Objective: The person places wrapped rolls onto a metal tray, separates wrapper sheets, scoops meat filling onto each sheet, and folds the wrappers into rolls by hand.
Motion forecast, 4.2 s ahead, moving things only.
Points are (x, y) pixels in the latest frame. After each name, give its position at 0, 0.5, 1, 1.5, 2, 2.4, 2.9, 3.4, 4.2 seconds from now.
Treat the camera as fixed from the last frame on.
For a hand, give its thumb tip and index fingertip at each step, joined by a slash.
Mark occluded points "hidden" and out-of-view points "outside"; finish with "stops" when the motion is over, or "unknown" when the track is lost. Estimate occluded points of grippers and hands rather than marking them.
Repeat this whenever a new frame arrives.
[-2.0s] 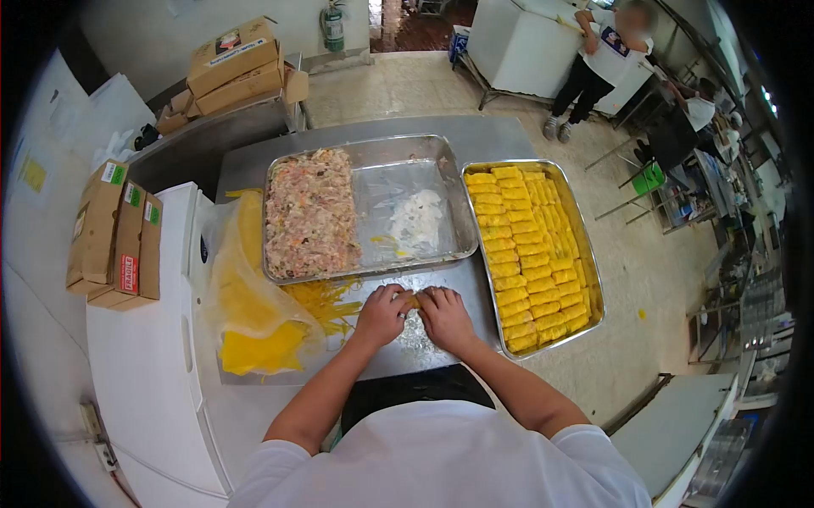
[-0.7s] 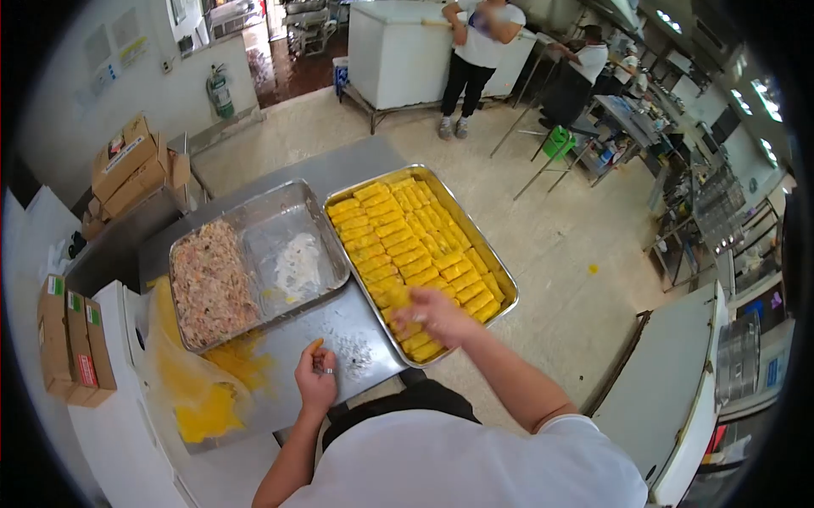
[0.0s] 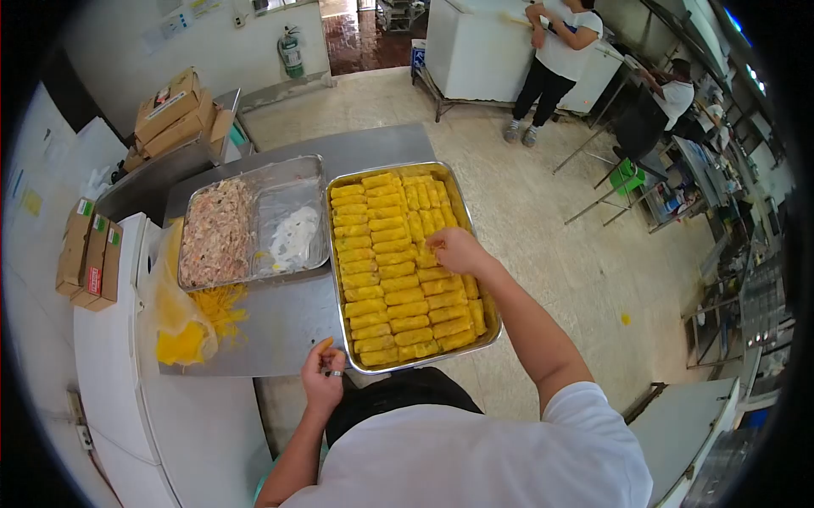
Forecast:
triangular yellow wrapper sheet: hidden hidden hidden hidden (169, 340) (163, 339) (163, 338) (155, 340) (234, 335)
left hand: (341, 355)/(331, 341) (356, 364)/(348, 349) (328, 364)/(321, 349) (193, 363)/(191, 356) (160, 330)/(153, 311) (180, 346)/(174, 336) (186, 339)/(177, 332) (117, 343)/(121, 338) (260, 361)/(264, 343)
right hand: (438, 256)/(428, 247) (434, 254)/(441, 250) (428, 250)/(438, 235) (195, 365)/(194, 359) (192, 325)/(195, 322) (189, 323)/(190, 323) (178, 327)/(178, 329) (197, 340)/(197, 334) (258, 322)/(259, 320)

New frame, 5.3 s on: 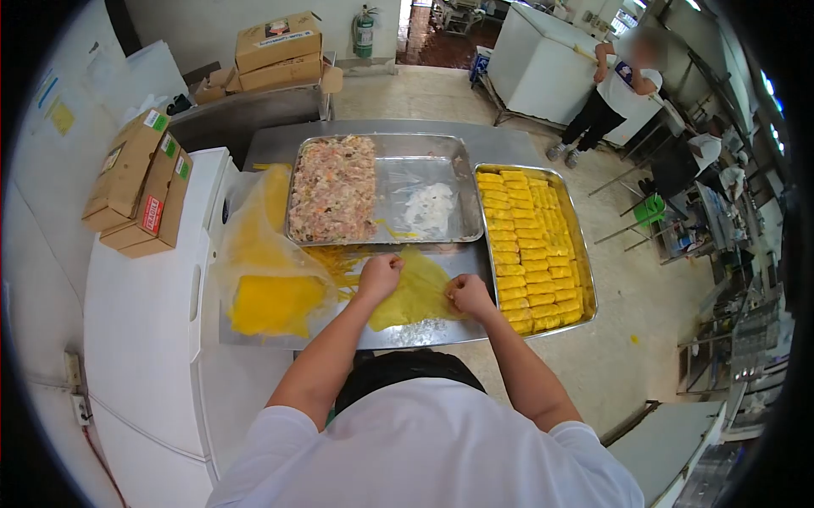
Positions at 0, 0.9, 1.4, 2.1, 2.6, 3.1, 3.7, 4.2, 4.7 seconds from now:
portion of meat filling: hidden hidden hidden (372, 204) (375, 220) (374, 228) (393, 234) (430, 282) (450, 287)
left hand: (405, 262)/(398, 261) (377, 302)/(364, 279) (390, 320)/(393, 311) (391, 321)/(392, 311) (389, 319)/(390, 311) (388, 322)/(387, 316) (390, 321)/(389, 311) (389, 318)/(388, 306) (381, 266)/(384, 258)
right hand: (450, 291)/(449, 292) (451, 312)/(449, 303) (432, 266)/(432, 258) (372, 189)/(374, 193) (378, 214)/(379, 215) (370, 224)/(372, 224) (392, 221)/(383, 225) (434, 266)/(421, 270) (456, 273)/(441, 274)

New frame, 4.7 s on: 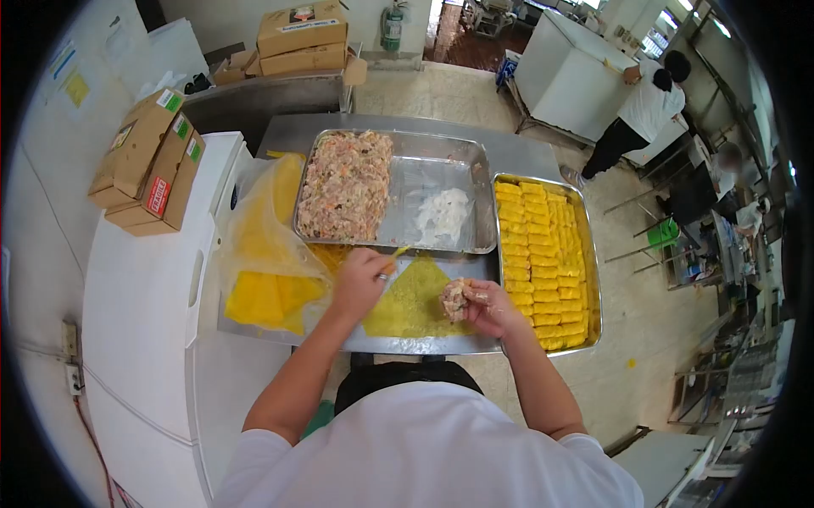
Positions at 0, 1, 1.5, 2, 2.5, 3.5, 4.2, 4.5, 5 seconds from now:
portion of meat filling: (455, 300) (420, 311) stops
left hand: (387, 272)/(391, 263) (387, 326)/(385, 315) (381, 325)/(380, 316) stops
right hand: (463, 287)/(448, 286) (429, 312)/(428, 309) (416, 308)/(422, 305) (371, 229)/(369, 230) (371, 235)/(372, 238) (440, 306)/(434, 302) (437, 309)/(436, 300) (442, 307)/(440, 304) (437, 301)/(441, 299)

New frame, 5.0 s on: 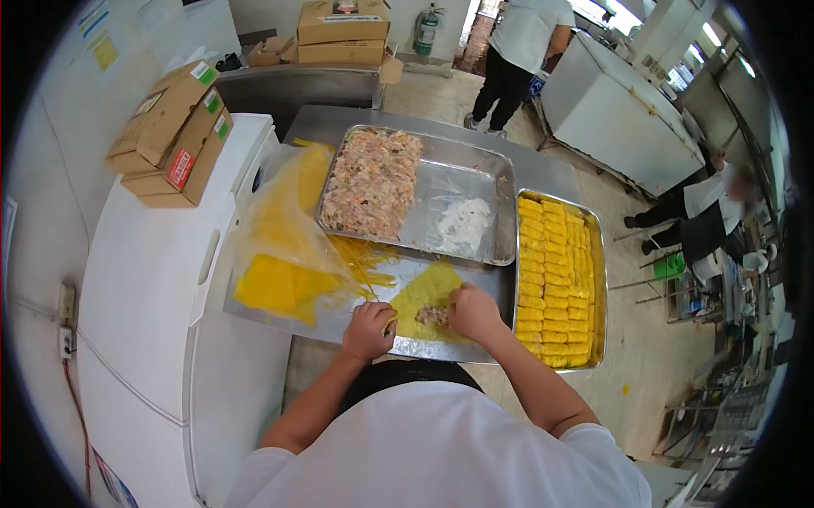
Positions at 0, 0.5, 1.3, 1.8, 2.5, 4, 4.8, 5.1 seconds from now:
right hand: (453, 308)/(456, 306) (375, 242)/(380, 238) (453, 319)/(455, 316) (471, 294)/(468, 287) (453, 248)/(450, 244) (450, 314)/(450, 314) (451, 320)/(451, 319) (472, 315)/(475, 315)

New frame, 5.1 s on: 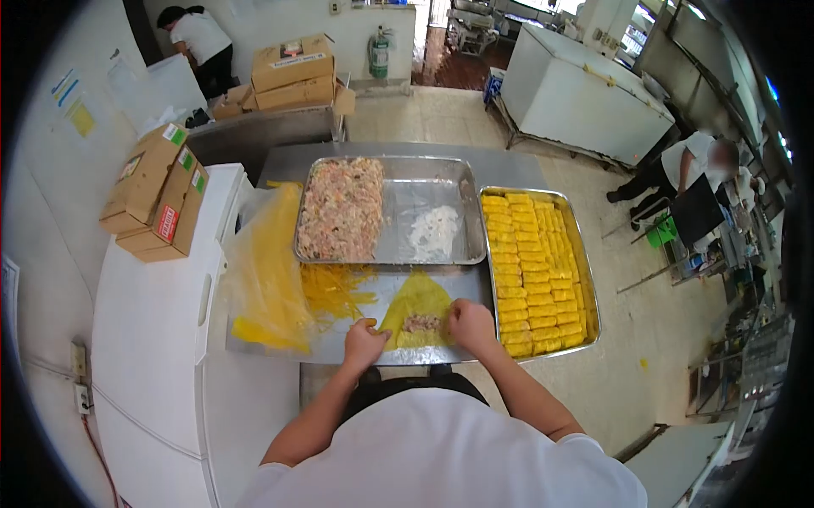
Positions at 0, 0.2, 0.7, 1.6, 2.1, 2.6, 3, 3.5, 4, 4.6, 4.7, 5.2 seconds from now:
triangular yellow wrapper sheet: (418, 314) (420, 314) (416, 320) (419, 314) (416, 320) (416, 321) (417, 323) (417, 337) (418, 329) stops
left hand: (388, 334)/(375, 325) (388, 337)/(378, 334) (380, 332)/(376, 338) (425, 359)/(420, 322) (406, 370)/(416, 318) (406, 372)/(415, 320) (406, 372)/(416, 322) (402, 361)/(415, 346) (408, 345)/(407, 341) (413, 348)/(416, 333) stops
right hand: (452, 315)/(456, 314) (456, 323)/(462, 322) (454, 339)/(456, 338) (428, 336)/(429, 328) (430, 350)/(432, 322) (428, 361)/(421, 325) (434, 362)/(427, 324) (428, 361)/(426, 347) (426, 348)/(428, 336) (422, 351)/(425, 341) (423, 350)/(425, 341) (426, 343)/(426, 335)

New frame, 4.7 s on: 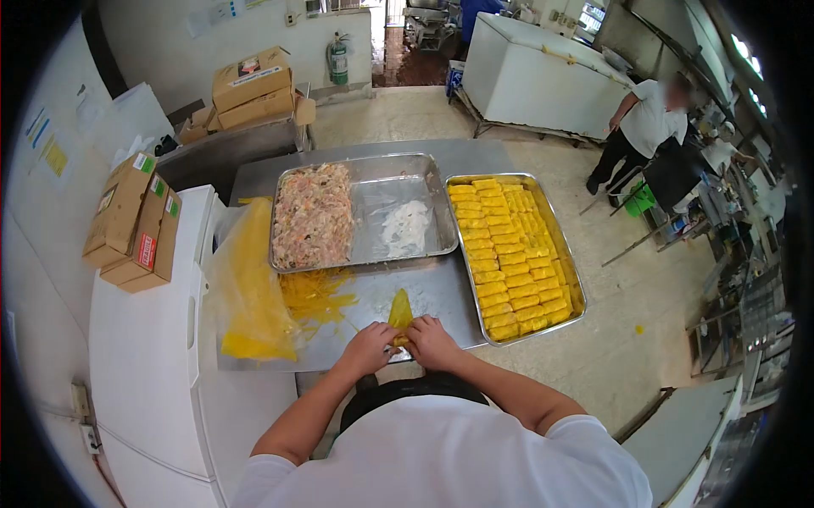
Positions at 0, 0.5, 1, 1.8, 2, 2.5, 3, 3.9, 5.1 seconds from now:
triangular yellow wrapper sheet: (401, 324) (399, 322) (399, 317) (396, 308) (400, 305) (397, 314) stops
left hand: (396, 350)/(397, 334) (397, 344)/(397, 330) (398, 335)/(396, 322) (384, 330)/(386, 318) (389, 336)/(390, 324) (395, 332)/(397, 316) stops
right hand: (408, 345)/(409, 335) (410, 337)/(409, 330) (406, 334)/(407, 324) (250, 328)/(206, 278) (301, 315)/(272, 276) (408, 326)/(408, 318) (419, 275)/(428, 249) (404, 277)/(412, 258) (404, 231)/(391, 225)

